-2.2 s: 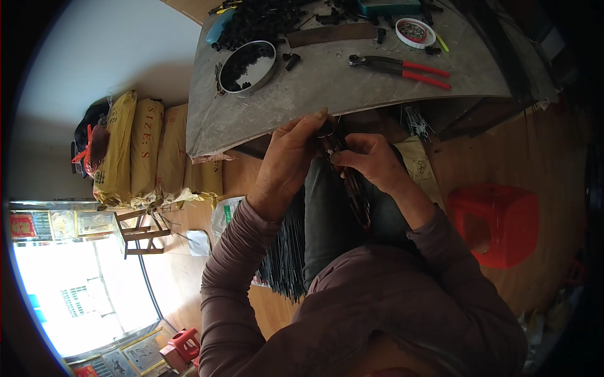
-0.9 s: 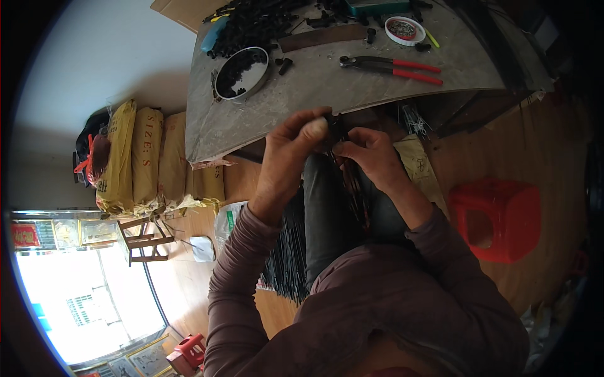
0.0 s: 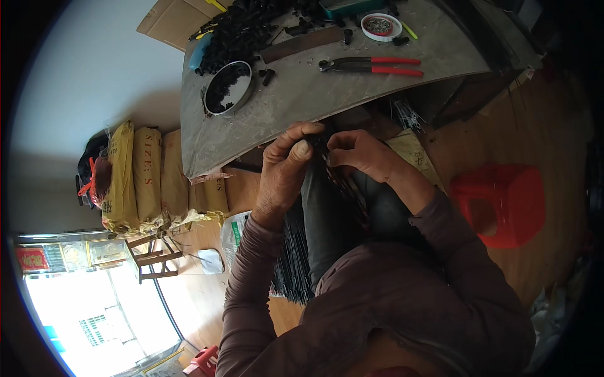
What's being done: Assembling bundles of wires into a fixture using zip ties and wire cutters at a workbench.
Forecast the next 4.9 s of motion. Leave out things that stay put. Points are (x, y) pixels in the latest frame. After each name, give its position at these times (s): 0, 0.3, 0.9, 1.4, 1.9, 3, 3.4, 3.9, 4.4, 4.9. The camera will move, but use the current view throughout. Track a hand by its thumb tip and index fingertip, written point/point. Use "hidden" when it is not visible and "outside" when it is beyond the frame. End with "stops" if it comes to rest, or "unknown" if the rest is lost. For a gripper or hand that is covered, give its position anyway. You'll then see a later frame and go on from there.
red-handled wire cutters: (370, 65) (370, 65) (370, 65) (370, 65) (370, 65) (370, 65) (370, 65) (366, 66) (357, 132) (355, 153)
black rib bundle with plastic hub: (340, 175) (337, 175) (332, 165) (324, 169) (340, 178) (294, 178) (305, 172) (301, 181) (305, 176) (311, 183)
left hand: (307, 147)/(317, 128) (306, 138)/(324, 117) (327, 133)/(315, 119) (314, 139)/(305, 129) (320, 155)/(316, 138) (255, 157)/(292, 155) (253, 154)/(299, 155) (250, 158)/(302, 171) (261, 156)/(310, 154) (266, 154)/(313, 156)
right hand: (325, 158)/(329, 157) (328, 160)/(332, 159) (324, 153)/(337, 154) (317, 161)/(331, 157) (331, 157)/(334, 163) (332, 165)/(332, 153) (303, 156)/(309, 146) (370, 71)/(380, 65) (375, 129)/(386, 114) (376, 164)/(373, 151)

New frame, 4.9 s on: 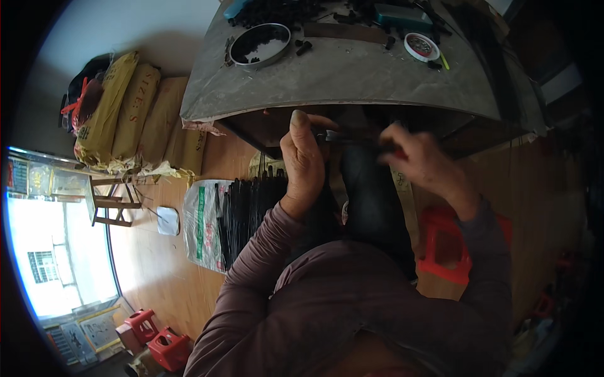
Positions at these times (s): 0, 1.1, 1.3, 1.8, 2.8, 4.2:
red-handled wire cutters: (370, 142) (376, 202) (377, 162) (376, 200) (395, 125) (427, 55)
black rib bundle with plastic hub: (323, 156) (315, 174) (332, 169) (334, 179) (323, 166) (324, 158)
left hand: (292, 111)/(330, 132) (312, 163)/(314, 149) (309, 134)/(332, 146) (309, 134)/(346, 162) (296, 134)/(330, 152) (306, 147)/(339, 145)
right hand: (385, 160)/(388, 146) (376, 210)/(377, 218) (388, 174)/(384, 151) (370, 196)/(362, 214) (392, 133)/(393, 118) (413, 42)/(415, 51)

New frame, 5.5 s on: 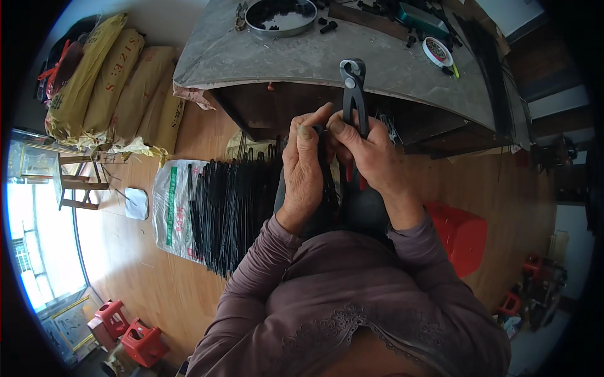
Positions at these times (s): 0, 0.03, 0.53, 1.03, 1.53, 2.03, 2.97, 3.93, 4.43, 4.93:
red-handled wire cutters: (356, 118) (356, 118) (357, 117) (358, 119) (358, 141) (382, 181) (400, 168) (383, 68) stops
black rib bundle with plastic hub: (326, 165) (325, 165) (328, 166) (329, 165) (327, 165) (338, 165) (354, 158) hidden hidden hidden
left hand: (304, 126)/(328, 111) (305, 125)/(328, 111) (305, 122)/(330, 108) (306, 123)/(332, 110) (302, 108)/(338, 122) (317, 102)/(358, 140) (342, 105)/(365, 141) (197, 143)/(193, 136) (229, 190)/(226, 196) (262, 175)/(258, 177)
right hand: (334, 120)/(328, 130) (334, 121)/(328, 130) (337, 121)/(331, 132) (338, 122)/(334, 134) (341, 151)/(329, 137) (376, 193)/(360, 186) (390, 180)/(396, 185) (381, 64)/(391, 52) (485, 74)/(492, 70) (486, 70)/(490, 74)

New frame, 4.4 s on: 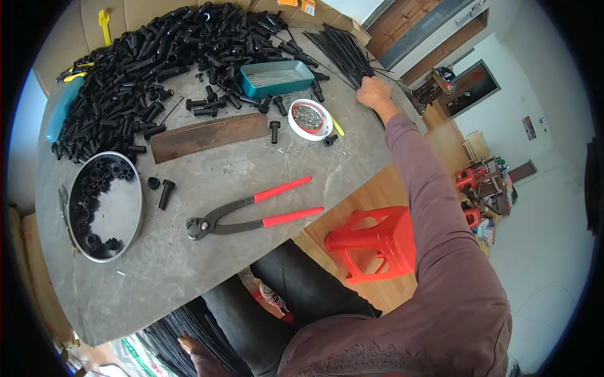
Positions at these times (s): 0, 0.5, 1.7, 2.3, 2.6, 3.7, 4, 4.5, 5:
bunch of thin black metal ribs: hidden (366, 71) hidden hidden (89, 87) (293, 66) (321, 71) (296, 119) (182, 131)
left hand: (179, 331)/(181, 336) (195, 304)/(193, 306) unknown
right hand: (361, 90)/(367, 80) (361, 85)/(365, 85) (331, 259)/(314, 253) (179, 251)/(193, 256) (325, 95)/(315, 103) (355, 89)/(359, 88) (368, 56)/(362, 56) (362, 134)/(345, 106) (285, 137)/(280, 126)

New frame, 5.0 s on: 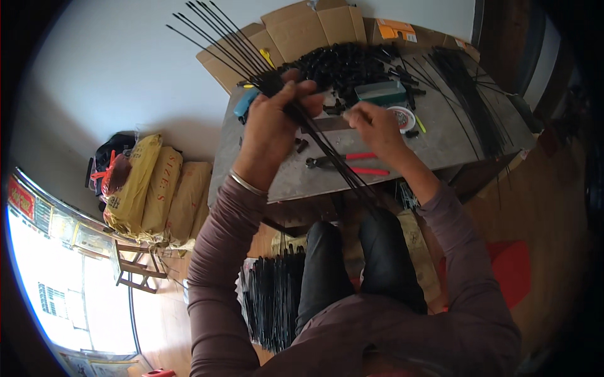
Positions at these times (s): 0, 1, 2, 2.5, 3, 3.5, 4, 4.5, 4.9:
bunch of thin black metal ribs: (291, 106) (278, 154) (328, 153) (328, 143) (310, 156) (309, 160) stops
left hand: (288, 84)/(298, 77) (304, 169)/(322, 164) (349, 206)/(343, 161) (333, 128)/(343, 118) (314, 130)/(324, 118) (311, 130)/(321, 119) (306, 128)/(316, 117) (303, 131)/(313, 120) (301, 130)/(310, 120)
right hand: (347, 118)/(351, 115) (316, 131)/(307, 122) (314, 147)/(304, 149) (323, 155)/(313, 152) (339, 141)/(350, 118) (324, 138)/(339, 116) (328, 134)/(344, 113) (329, 135)/(338, 116) (331, 135)/(339, 115)

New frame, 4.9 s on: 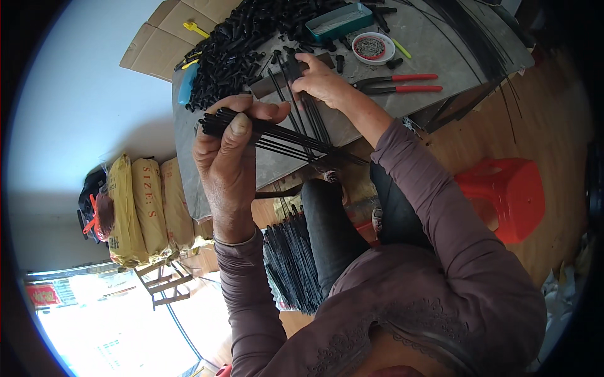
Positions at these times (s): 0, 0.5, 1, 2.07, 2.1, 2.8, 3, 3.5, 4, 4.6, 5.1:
bunch of thin black metal ribs: (271, 136) (270, 134) (276, 131) (288, 117) (291, 115) (292, 123) (287, 118) (291, 117) (296, 117) (295, 119) (290, 118)
short silver tie wire: hidden hidden hidden hidden hidden hidden (285, 67) (288, 71) (282, 72) (272, 77) (266, 78)
left hand: (238, 120)/(246, 98) (242, 118)/(250, 97) (260, 117)/(268, 94) (292, 101)/(296, 79) (293, 101)/(297, 79) (295, 105)/(297, 82) (289, 97)/(292, 74) (293, 93)/(298, 72) (301, 94)/(307, 73) (306, 99)/(310, 68) (305, 104)/(310, 80)
right hand: (294, 88)/(297, 60) (286, 58)/(291, 30) (281, 71)/(279, 50) (338, 26)/(336, 24) (337, 27)/(336, 26) outside/(291, 1) (306, 39)/(290, 40) (311, 59)/(290, 54) (306, 55)/(285, 54) (292, 62)/(272, 66) (278, 73)/(271, 66)

